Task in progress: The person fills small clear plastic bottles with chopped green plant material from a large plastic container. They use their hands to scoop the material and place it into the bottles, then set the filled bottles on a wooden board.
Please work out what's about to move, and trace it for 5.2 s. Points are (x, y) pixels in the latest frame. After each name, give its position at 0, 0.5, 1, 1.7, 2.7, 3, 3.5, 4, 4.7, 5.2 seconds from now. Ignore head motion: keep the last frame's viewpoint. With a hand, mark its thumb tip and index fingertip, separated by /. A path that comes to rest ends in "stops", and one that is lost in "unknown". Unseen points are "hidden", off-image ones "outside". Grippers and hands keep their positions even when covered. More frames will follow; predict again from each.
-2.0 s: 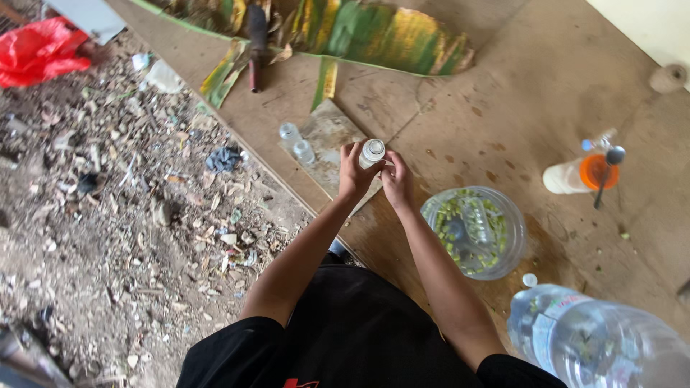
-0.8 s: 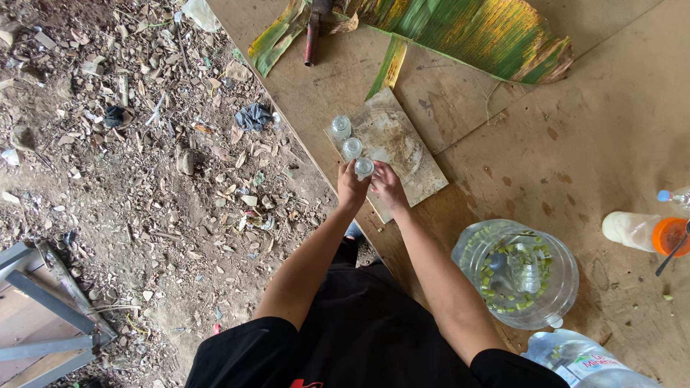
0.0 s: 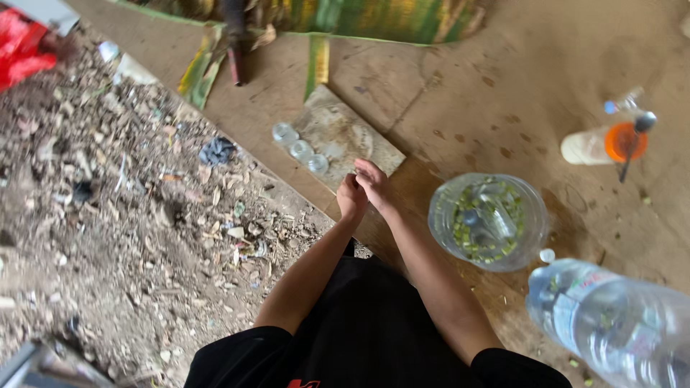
left hand: (361, 177)/(359, 180) (495, 198)/(485, 206) (596, 323)/(585, 323) outside outside outside outside outside outside outside
right hand: (359, 176)/(357, 159) (504, 200)/(506, 188) (598, 339)/(601, 327) outside outside outside outside outside outside outside

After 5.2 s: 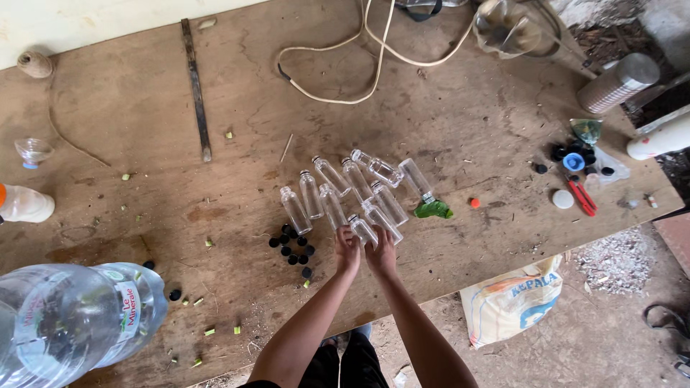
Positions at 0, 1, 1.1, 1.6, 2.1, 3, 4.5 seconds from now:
small clear plastic bottle: (363, 231) (354, 226) (350, 230) (304, 285) (193, 367) outside outside
left hand: (355, 234)/(351, 226) (368, 245)/(360, 230) (364, 247)/(348, 223) (318, 301)/(304, 285) (211, 381)/(200, 379) outside outside
right hand: (370, 241)/(376, 226) (357, 255)/(367, 234) (354, 258)/(365, 236) (310, 325)/(313, 296) outside/(205, 384) outside outside

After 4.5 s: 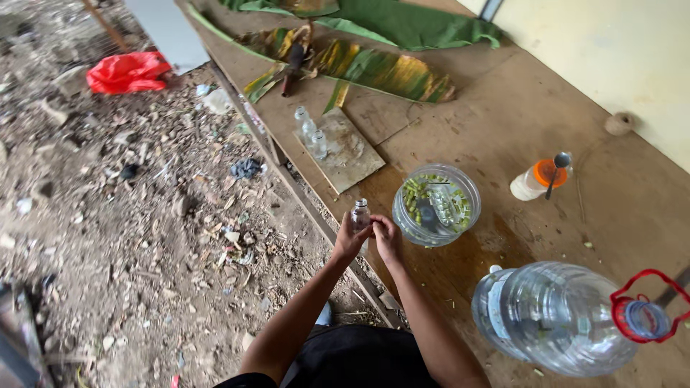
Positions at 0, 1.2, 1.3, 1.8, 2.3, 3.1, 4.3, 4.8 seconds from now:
small clear plastic bottle: (360, 214) (424, 172) (424, 178) (419, 167) (412, 162) stops
clear plastic scoop cup: (445, 205) hidden hidden (428, 206) (421, 195) (422, 207) (444, 192) (441, 188)
left hand: (372, 226)/(363, 215) (429, 186)/(427, 166) (428, 190)/(425, 171) (421, 180)/(420, 161) (412, 171)/(411, 156) (415, 169)/(413, 149) (416, 164)/(422, 147) (418, 170)/(424, 148)
right hand: (375, 222)/(371, 218) (431, 199)/(430, 196) (432, 203)/(431, 200) (430, 189)/(443, 184) (412, 186)/(429, 176) (411, 194)/(424, 195) (445, 157)/(447, 157) (443, 154)/(446, 156)

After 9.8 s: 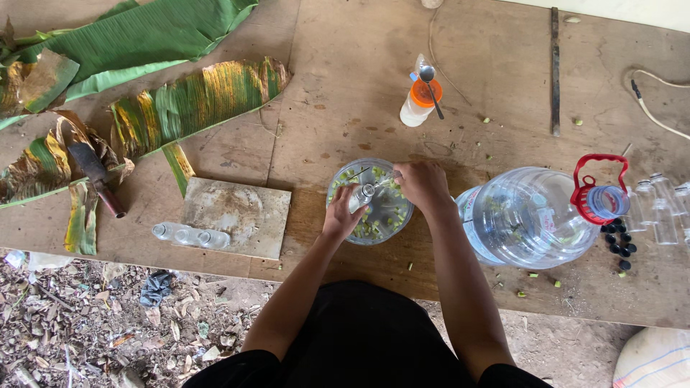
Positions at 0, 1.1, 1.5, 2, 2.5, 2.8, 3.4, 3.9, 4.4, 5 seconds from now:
clear plastic scoop cup: (388, 182) (385, 182) (385, 181) (383, 181) (387, 185) (395, 189) (388, 199) (380, 207) stops
right hand: (397, 179)/(395, 173) (393, 180)/(395, 176) (390, 180)/(392, 176) (388, 180)/(391, 179) (387, 188)/(388, 183) (390, 186)/(392, 183) (388, 194)/(398, 186) (378, 201)/(386, 189) (374, 204)/(378, 196) (375, 200)/(382, 194)

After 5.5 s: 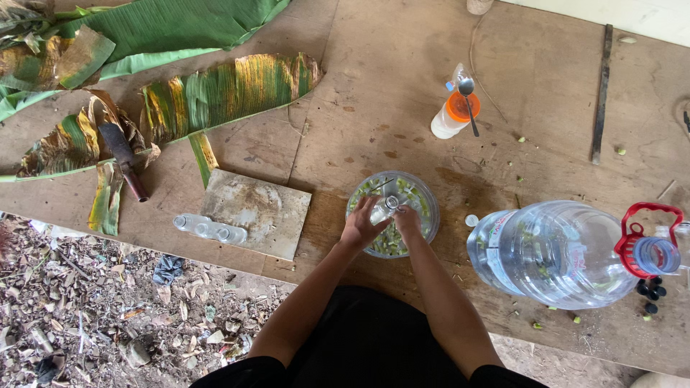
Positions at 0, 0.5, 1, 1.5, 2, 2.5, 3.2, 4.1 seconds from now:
small clear plastic bottle: (383, 210) (381, 210) (380, 213) (378, 212) (382, 192) stops
clear plastic scoop cup: (398, 216) (401, 210) (412, 206) (416, 206) (417, 200) stops
left hand: (391, 222)/(379, 196) (388, 222)/(377, 197) (389, 224)/(377, 198) (388, 223)/(378, 197) (393, 204)/(386, 175) (385, 201)/(384, 170) (383, 206)/(383, 175) (380, 207)/(381, 177)
right hand: (393, 213)/(396, 208) (400, 203)/(401, 200) (416, 200)/(417, 204) (420, 196)/(421, 198) (425, 190)/(427, 192) (421, 190)/(425, 187) stops

